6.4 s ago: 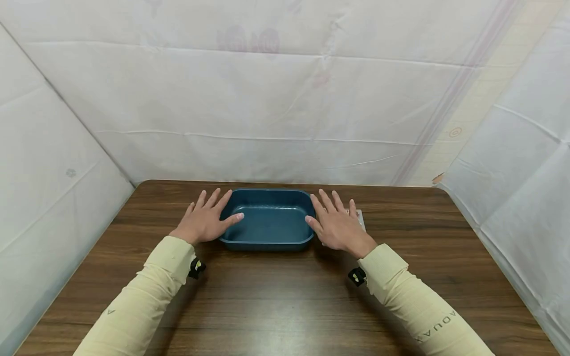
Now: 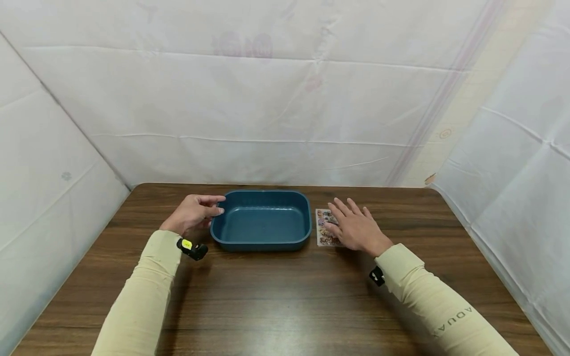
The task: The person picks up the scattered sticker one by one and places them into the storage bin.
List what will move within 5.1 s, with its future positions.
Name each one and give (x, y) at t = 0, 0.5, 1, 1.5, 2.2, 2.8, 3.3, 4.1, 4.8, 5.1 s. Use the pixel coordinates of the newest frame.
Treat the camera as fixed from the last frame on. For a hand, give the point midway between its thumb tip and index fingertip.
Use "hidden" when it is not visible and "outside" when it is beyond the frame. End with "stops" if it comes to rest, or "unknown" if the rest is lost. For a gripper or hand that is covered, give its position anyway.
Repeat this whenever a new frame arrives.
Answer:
clear sticker sheet with blue and orange cartoons: (329, 226) (329, 226) (329, 226) (329, 226) (329, 226) (332, 226) (332, 225) (336, 225) (336, 217) (335, 212)
right hand: (322, 215) (329, 215) (335, 213) (339, 211) (340, 211) (340, 212) (343, 207) (348, 205) (350, 201) (350, 198)

